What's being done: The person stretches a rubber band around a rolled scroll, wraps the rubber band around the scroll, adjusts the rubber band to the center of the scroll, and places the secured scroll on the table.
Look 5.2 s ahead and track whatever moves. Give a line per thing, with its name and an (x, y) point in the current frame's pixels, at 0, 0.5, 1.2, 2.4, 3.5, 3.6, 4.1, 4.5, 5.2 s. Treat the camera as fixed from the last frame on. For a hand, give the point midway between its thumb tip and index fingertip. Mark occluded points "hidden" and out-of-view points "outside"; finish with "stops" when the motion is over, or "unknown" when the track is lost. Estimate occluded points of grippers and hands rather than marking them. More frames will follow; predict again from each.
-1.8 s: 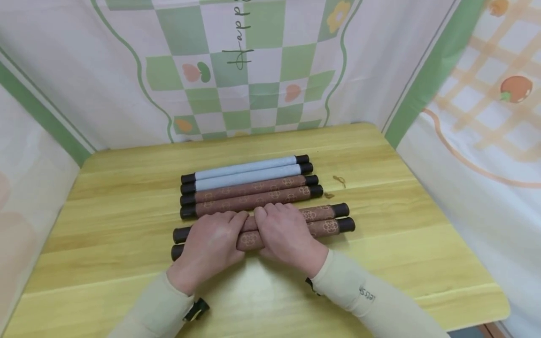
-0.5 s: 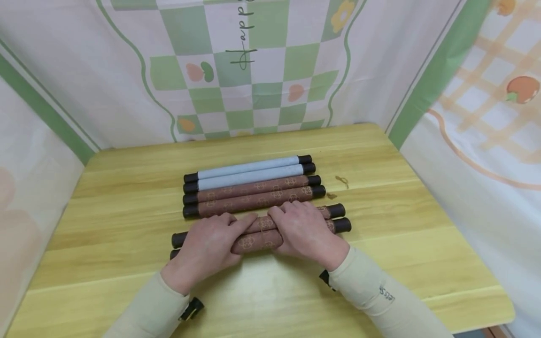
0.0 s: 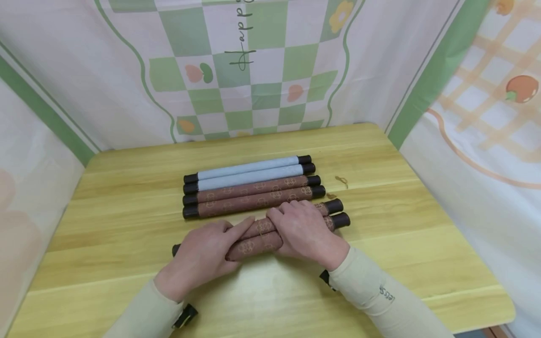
brown patterned scroll: (259, 237) (258, 238) (246, 233) (128, 192) (105, 197) stops
left hand: (258, 240) (255, 241) (243, 237) (142, 203) (120, 203) (120, 204) (120, 206) (118, 205) (126, 194)
right hand: (284, 231) (284, 231) (286, 218) (299, 208) (301, 212) stops

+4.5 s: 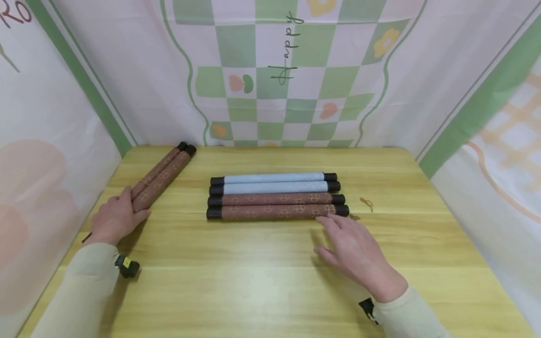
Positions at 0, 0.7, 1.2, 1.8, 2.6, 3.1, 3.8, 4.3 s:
tan rubber band: (367, 203) (367, 203) (367, 203) (367, 203) (366, 199) (365, 196) (321, 191) (295, 220)
left hand: (151, 200) (160, 190) (208, 177) (267, 197) (275, 215) (276, 217) (291, 211) (298, 210)

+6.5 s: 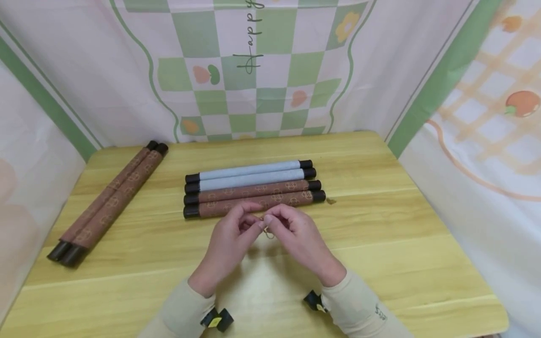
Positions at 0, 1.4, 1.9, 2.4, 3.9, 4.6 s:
tan rubber band: (268, 231) (266, 224) (268, 227) (258, 230) (290, 212) (295, 215)
left hand: (274, 216) (273, 219) (273, 222) (262, 211) (280, 213) (271, 199)
right hand: (275, 219) (280, 217) (284, 213) (276, 223) (294, 212) (297, 219)

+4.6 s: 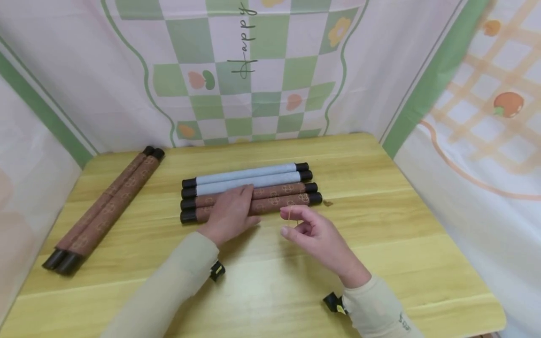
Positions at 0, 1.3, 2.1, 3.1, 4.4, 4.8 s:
brown patterned scroll: (251, 201) (245, 211) (235, 219) (236, 219) (218, 233) (223, 238)
tan rubber band: (291, 217) (286, 225) (285, 224) (285, 224) (308, 221) (297, 230)
left hand: (268, 201) (260, 211) (256, 218) (263, 217) (246, 229) (249, 235)
right hand: (293, 221) (289, 228) (289, 227) (288, 226) (313, 216) (301, 226)

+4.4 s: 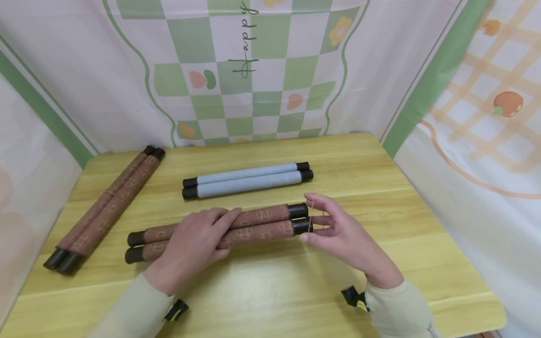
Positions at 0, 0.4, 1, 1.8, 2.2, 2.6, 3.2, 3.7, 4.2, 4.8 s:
brown patterned scroll: (220, 232) (224, 237) (226, 239) (222, 247) (221, 248) (221, 249) (225, 250) (221, 247) (218, 246) (218, 243)
tan rubber band: (309, 221) (298, 229) (297, 231) (287, 242) (287, 242) (287, 244) (284, 244) (278, 231) (272, 223) (275, 222)
left hand: (247, 228) (250, 234) (257, 234) (295, 239) (287, 238) (287, 240) (282, 244) (275, 230) (270, 221) (266, 220)
right hand: (314, 215) (303, 226) (299, 230) (292, 237) (292, 239) (295, 243) (293, 248) (290, 247) (290, 266) (287, 256)

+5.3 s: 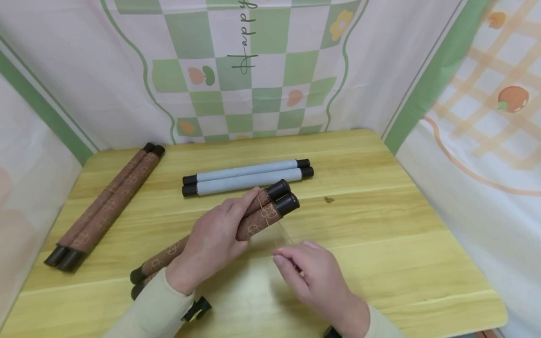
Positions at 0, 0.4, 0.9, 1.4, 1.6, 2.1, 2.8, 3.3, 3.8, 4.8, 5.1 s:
brown patterned scroll: (215, 241) (218, 240) (211, 236) (207, 231) (204, 225) (209, 223) (217, 231) (204, 231) (199, 232) (201, 239) (202, 239)
tan rubber band: (272, 219) (267, 228) (270, 220) (269, 216) (269, 219) (268, 219) (293, 246) (275, 233) (281, 226) (276, 227) (272, 225)
left hand: (262, 213) (264, 217) (257, 209) (250, 202) (245, 196) (245, 201) (259, 221) (263, 221) (275, 225) (277, 229) (271, 221)
right hand: (284, 256) (281, 269) (289, 259) (297, 260) (301, 264) (317, 239) (313, 210) (303, 209) (288, 218) (285, 224) (289, 225)

